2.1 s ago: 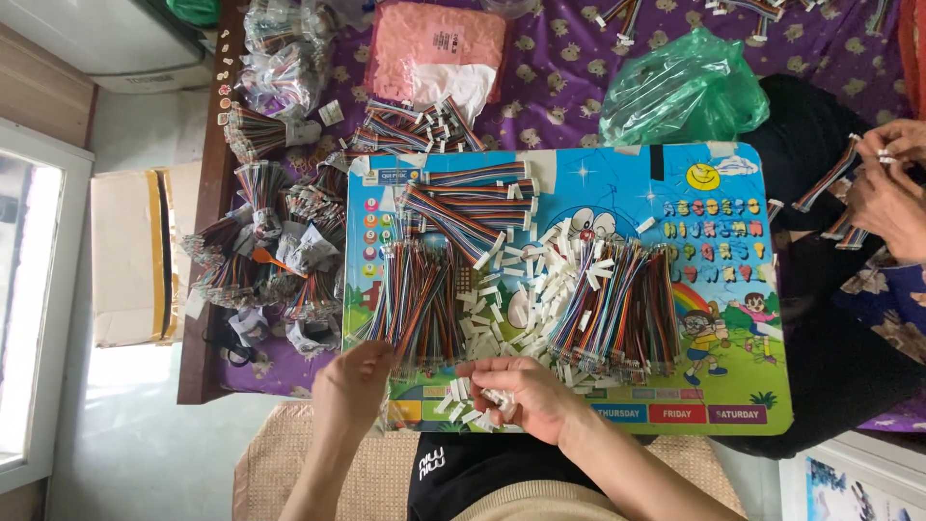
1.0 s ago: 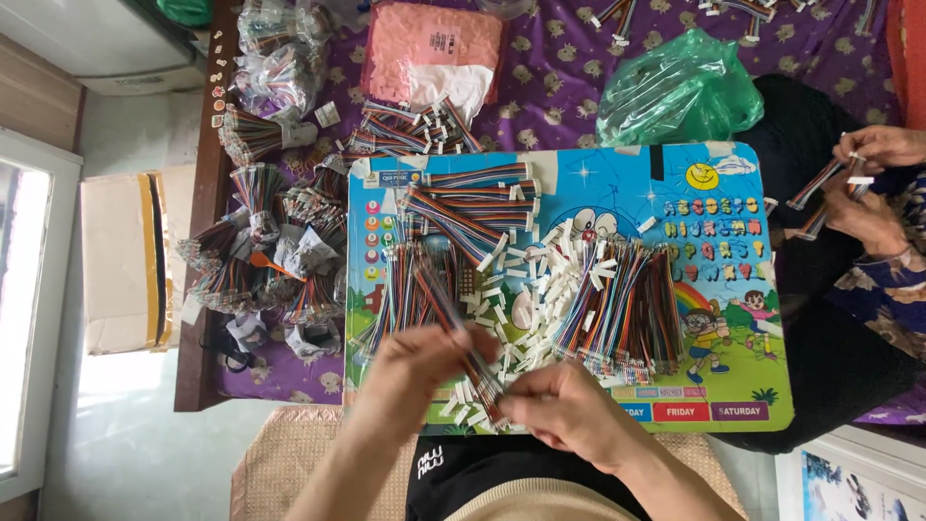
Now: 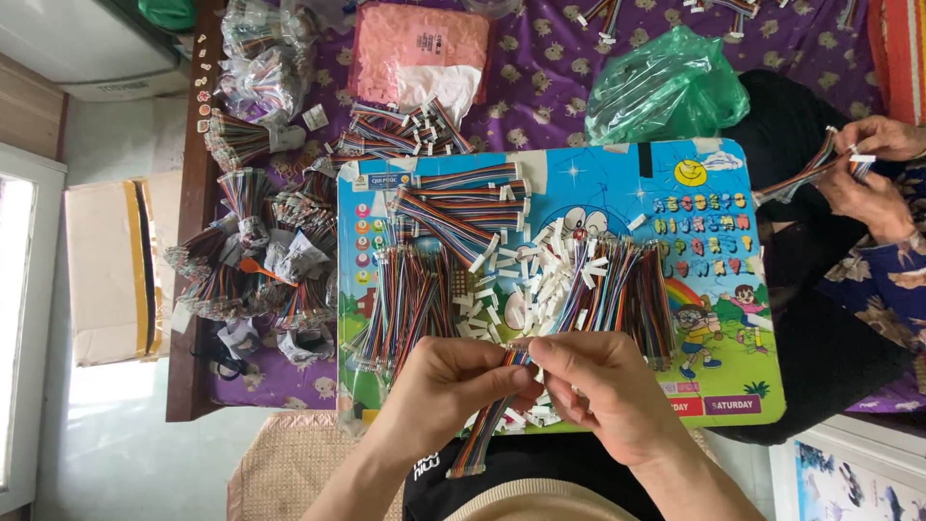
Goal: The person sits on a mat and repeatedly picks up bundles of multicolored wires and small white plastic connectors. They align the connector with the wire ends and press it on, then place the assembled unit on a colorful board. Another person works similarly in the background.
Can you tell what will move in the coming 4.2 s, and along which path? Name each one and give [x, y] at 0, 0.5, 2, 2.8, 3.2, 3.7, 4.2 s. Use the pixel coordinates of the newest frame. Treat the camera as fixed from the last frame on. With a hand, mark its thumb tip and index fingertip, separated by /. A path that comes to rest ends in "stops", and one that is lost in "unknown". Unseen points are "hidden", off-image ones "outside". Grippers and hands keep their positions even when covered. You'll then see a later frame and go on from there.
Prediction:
multicolored ribbon cable: [491, 411] [488, 422] [480, 409] [467, 421] [452, 432] stops
handful of white connectors: hidden hidden [574, 414] [589, 419] [597, 421] [597, 418] [583, 394]
left hand: [532, 374]/[519, 405] [533, 385]/[536, 399] [519, 398]/[527, 412] [518, 414]/[518, 431] [516, 420]/[512, 434] [518, 420]/[511, 435] [514, 417]/[504, 435]
right hand: [538, 353]/[525, 365] [527, 354]/[509, 352] [530, 386]/[519, 373] [534, 405]/[515, 395] [545, 398]/[531, 387] [545, 404]/[532, 391] [535, 401]/[524, 393]

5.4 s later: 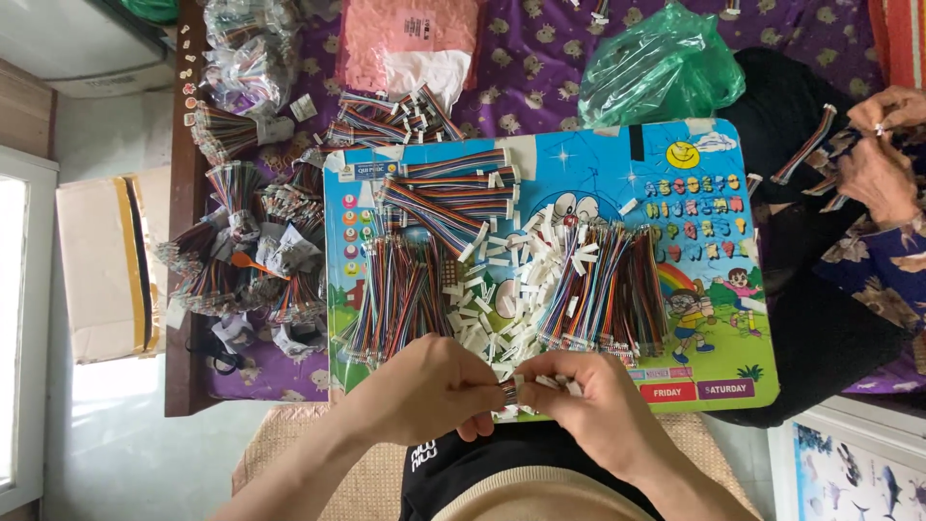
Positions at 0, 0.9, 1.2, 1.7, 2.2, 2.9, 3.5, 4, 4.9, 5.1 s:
multicolored ribbon cable: [449, 402] [456, 300] [441, 208] stops
multicolored ribbon cable: hidden hidden hidden [422, 304] [475, 311] [502, 399] [493, 404] [477, 389] [467, 402] [469, 396]
handful of white connectors: [564, 386] hidden hidden hidden hidden hidden [586, 406] [579, 370] stops
small white plastic connector: [518, 389] [519, 314] [491, 199] stops
left hand: [500, 397]/[493, 426] [493, 289]/[487, 306] [445, 294]/[446, 273] [431, 361]/[444, 371] [515, 380]/[524, 367] [554, 356]/[548, 375] [536, 363]/[541, 381] [514, 353]/[526, 366] [513, 382]/[520, 396] [521, 389]/[527, 402]
right hand: [515, 391]/[506, 387] [534, 326]/[529, 313] [591, 313]/[571, 325] [457, 363]/[470, 399] [513, 397]/[524, 425] [536, 335]/[519, 328] [548, 330]/[528, 344] [562, 343]/[541, 330] [533, 388]/[528, 360] [537, 397]/[523, 368]

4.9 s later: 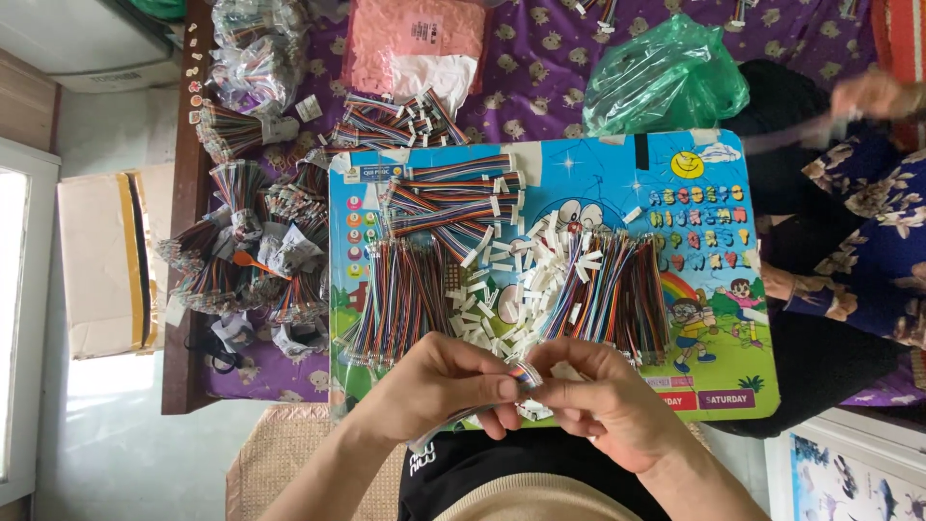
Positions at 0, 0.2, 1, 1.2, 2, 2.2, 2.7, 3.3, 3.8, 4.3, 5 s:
multicolored ribbon cable: [469, 410] [470, 403] [466, 400] [468, 401] [459, 415] [452, 417] [460, 415] [471, 400] [477, 377] [457, 190] [430, 197]
handful of white connectors: [570, 376] [576, 381] [598, 406] [599, 405] [592, 390] [588, 389] [573, 408] [578, 396] [576, 383] hidden hidden
small white plastic connector: hidden hidden [547, 386] [548, 396] [546, 402] [539, 396] [528, 416] [539, 396] [538, 377] [511, 291] [480, 193]
left hand: [515, 390]/[522, 405] [524, 398]/[529, 411] [522, 404]/[520, 417] [520, 407]/[518, 421] [523, 416]/[514, 432] [523, 411]/[514, 427] [520, 426]/[512, 445] [520, 398]/[500, 431] [515, 382]/[493, 400] [479, 226]/[481, 186] [455, 351]/[456, 321]
right hand: [535, 396]/[530, 368] [538, 406]/[525, 376] [555, 395]/[540, 381] [554, 402]/[544, 385] [548, 406]/[542, 395] [536, 400]/[528, 393] [520, 421]/[521, 419] [525, 406]/[530, 403] [536, 386]/[532, 374] [582, 329]/[562, 341] [549, 355]/[536, 360]

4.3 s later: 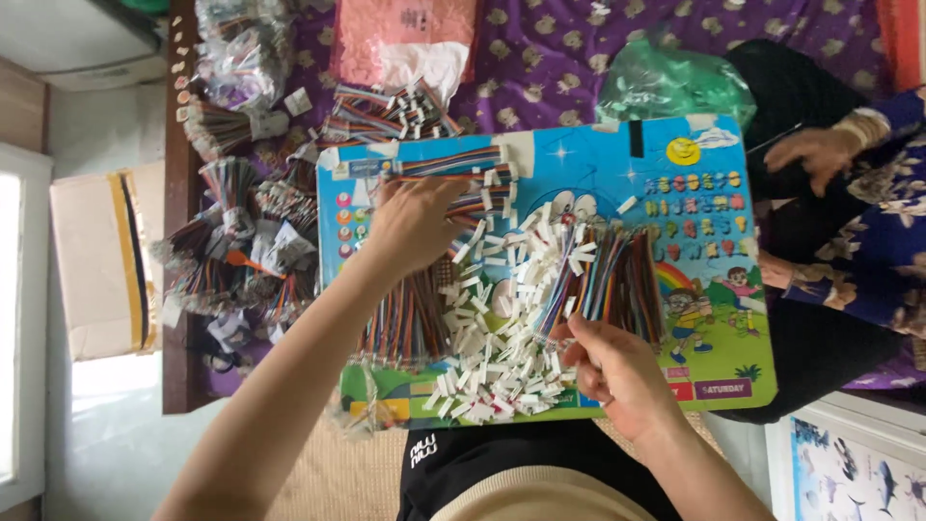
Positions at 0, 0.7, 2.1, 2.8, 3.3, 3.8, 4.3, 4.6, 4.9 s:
multicolored ribbon cable: [438, 188] [410, 194] stops
multicolored ribbon cable: hidden [425, 296] [473, 330] [483, 362] [502, 418] [496, 424] [491, 424] [486, 432] [475, 419]
small white plastic connector: [499, 290] [466, 190] stops
left hand: [469, 221]/[470, 180] [450, 347]/[450, 318] [506, 348]/[509, 362] [468, 296]/[490, 286] [538, 379]/[549, 386] [527, 389]/[539, 393] [528, 386]/[541, 395] [524, 388]/[543, 391] [528, 367]/[535, 379]
right hand: [575, 323]/[556, 336] [544, 350]/[530, 355] [501, 416]/[527, 448] [512, 439]/[498, 459] [549, 345]/[532, 356] [537, 345]/[517, 349] [534, 348]/[517, 361] [517, 355]/[502, 348] [537, 335]/[518, 344]

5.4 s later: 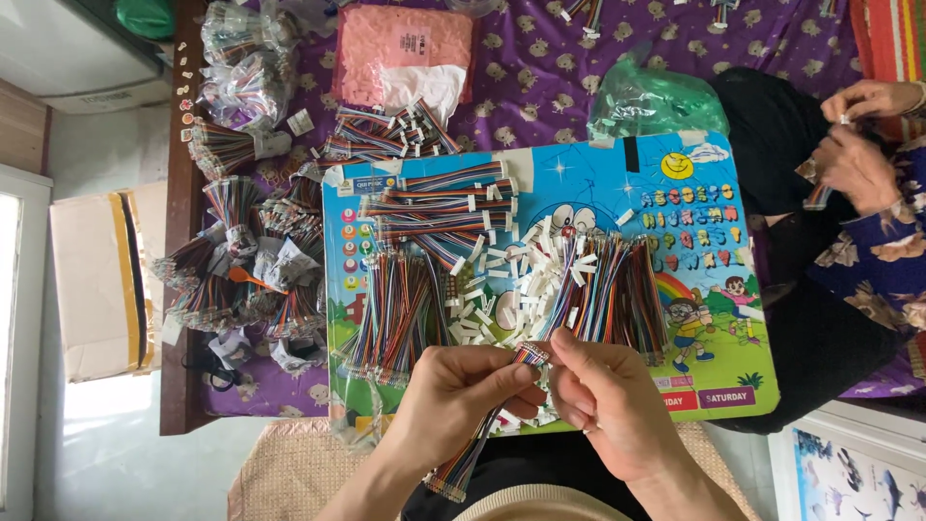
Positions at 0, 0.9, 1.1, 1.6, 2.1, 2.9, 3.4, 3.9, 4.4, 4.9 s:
multicolored ribbon cable: [485, 423] [485, 422] [477, 422] [470, 446] [466, 443] [444, 449] stops
handful of white connectors: hidden hidden [569, 391] [569, 411] [567, 415] [588, 425] [588, 419] [583, 403] stops
small white plastic connector: hidden hidden hidden [532, 379] [541, 393] [533, 405] [534, 412] stops
left hand: [533, 373]/[538, 393] [534, 373]/[545, 384] [525, 371]/[537, 381] [523, 420]/[527, 436] [517, 417]/[518, 434] [513, 435]/[512, 449] [516, 432]/[512, 449] stops
right hand: [558, 341]/[566, 394] [552, 342]/[512, 353] [584, 336]/[525, 321] [536, 380]/[519, 359] [532, 414]/[510, 378] [545, 407]/[536, 393] [546, 413]/[532, 399] [543, 416]/[530, 401] [542, 419]/[531, 406] [534, 416]/[531, 408]

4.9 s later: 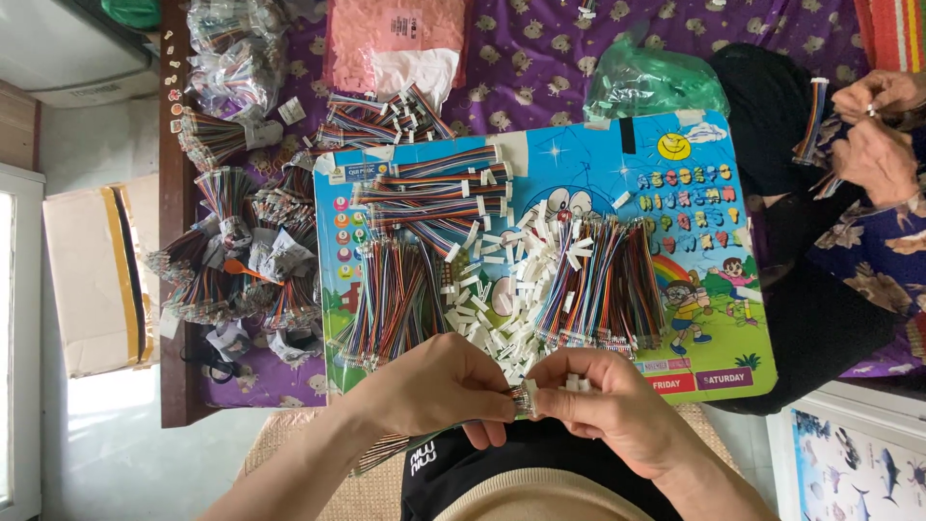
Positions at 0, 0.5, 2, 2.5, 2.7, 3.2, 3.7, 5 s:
multicolored ribbon cable: [440, 428] [448, 420] [446, 389] [445, 375] [445, 378] [449, 386] [447, 390] [464, 302]
small white plastic connector: [531, 398] [527, 402] [527, 377] [538, 364] [535, 365] [533, 375] [533, 374] [500, 349]
left hand: [516, 411]/[508, 428] [518, 413]/[506, 434] [513, 385]/[495, 403] [516, 384]/[505, 373] [522, 381]/[512, 373] [505, 373]/[494, 385] [514, 375]/[504, 381] [484, 311]/[486, 316]
right hand: [533, 399]/[530, 391] [524, 406]/[528, 406] [525, 383]/[525, 374] [541, 366]/[538, 359] [536, 369]/[535, 360] [535, 380]/[527, 371] [532, 379]/[529, 371] [500, 349]/[510, 377]

